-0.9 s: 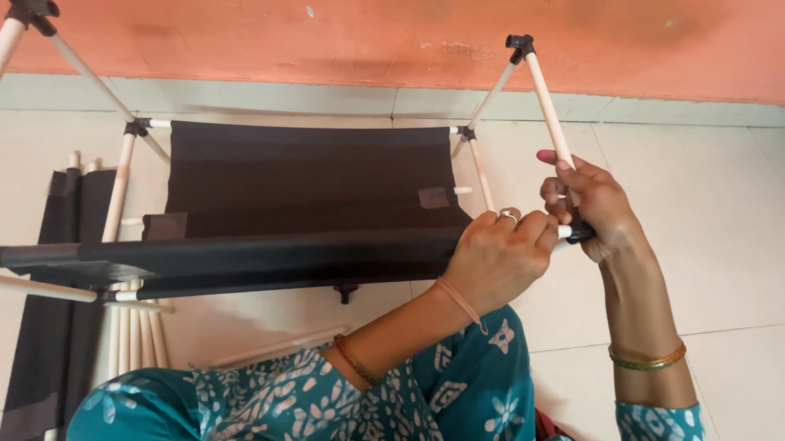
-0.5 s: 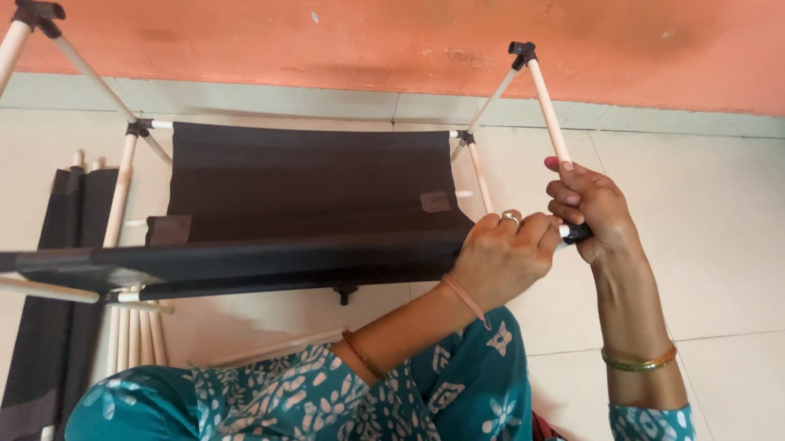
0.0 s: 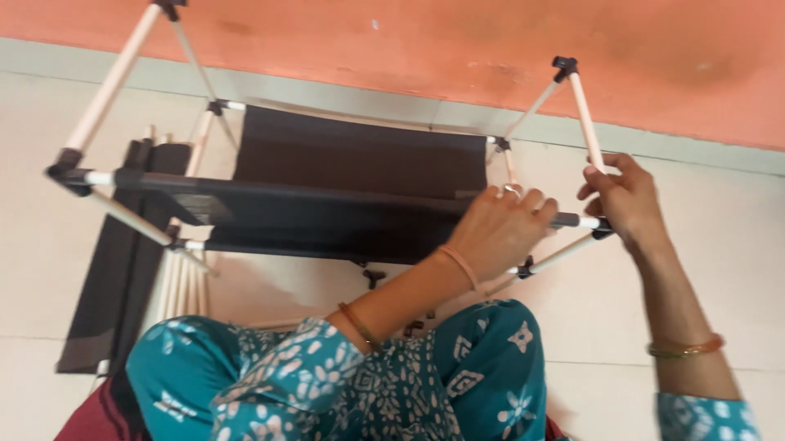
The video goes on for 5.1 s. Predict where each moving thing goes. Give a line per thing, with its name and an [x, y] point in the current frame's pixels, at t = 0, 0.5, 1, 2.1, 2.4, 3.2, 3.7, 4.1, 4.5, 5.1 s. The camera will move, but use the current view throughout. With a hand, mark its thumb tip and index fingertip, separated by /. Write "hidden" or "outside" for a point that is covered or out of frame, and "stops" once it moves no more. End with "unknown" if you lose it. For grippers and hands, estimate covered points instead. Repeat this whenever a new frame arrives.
black fabric shelf panel with white rods: [337, 214] [330, 223] [335, 216] [347, 183] [355, 152] [347, 145] [344, 144] stops
left hand: [548, 230]/[539, 213] [397, 188]/[368, 207] [393, 187]/[366, 209] [366, 162]/[355, 150] [217, 3]/outside [138, 43]/[136, 12] [133, 49]/[143, 7] [142, 55]/[131, 7] [155, 40]/[138, 8] [155, 27]/[147, 14]
right hand: [588, 169]/[588, 166] [493, 139]/[503, 124] [380, 180]/[377, 170] [363, 132]/[373, 122] [375, 96]/[399, 92] [384, 72]/[403, 72] [384, 70]/[399, 70] [383, 71]/[397, 70] [386, 72]/[394, 65] [386, 68]/[391, 61]

